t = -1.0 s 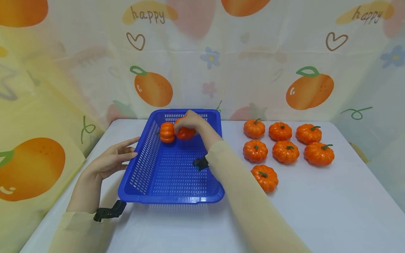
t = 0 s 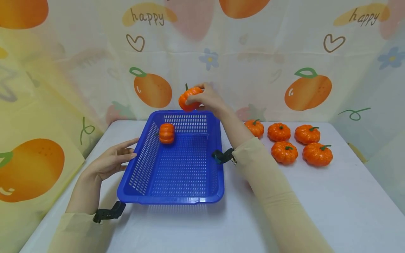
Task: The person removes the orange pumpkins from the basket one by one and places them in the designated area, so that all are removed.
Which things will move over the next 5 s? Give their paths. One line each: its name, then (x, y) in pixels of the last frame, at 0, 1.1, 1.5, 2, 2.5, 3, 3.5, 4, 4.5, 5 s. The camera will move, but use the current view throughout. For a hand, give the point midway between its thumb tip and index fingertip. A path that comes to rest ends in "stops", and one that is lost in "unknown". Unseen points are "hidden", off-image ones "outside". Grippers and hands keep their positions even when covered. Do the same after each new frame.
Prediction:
orange toy pumpkin: (191, 99) (228, 89) (246, 98) (262, 115) (276, 134) (292, 159) (297, 175) (294, 180) stops
right hand: (187, 96) (224, 89) (241, 98) (258, 115) (271, 134) (287, 158) (294, 174) (291, 179) (292, 177) (296, 173)

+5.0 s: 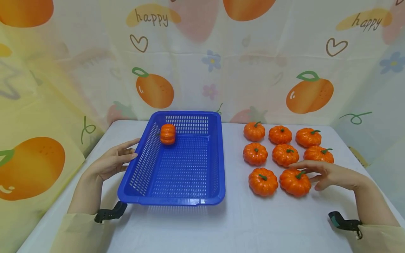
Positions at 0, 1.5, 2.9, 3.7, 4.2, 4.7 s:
orange toy pumpkin: (168, 134) (168, 134) (168, 134) (169, 134) (171, 137) (162, 125)
right hand: (297, 176) (216, 119) (160, 120) (161, 133) (168, 135) (159, 123)

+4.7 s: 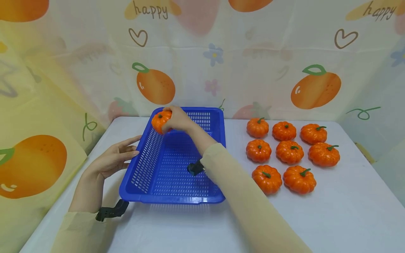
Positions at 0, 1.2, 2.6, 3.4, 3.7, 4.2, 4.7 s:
orange toy pumpkin: (163, 122) (170, 88) (290, 111) (341, 132) (341, 149) (346, 172) (343, 178)
right hand: (160, 120) (164, 85) (284, 108) (335, 131) (336, 148) (339, 168) (338, 175)

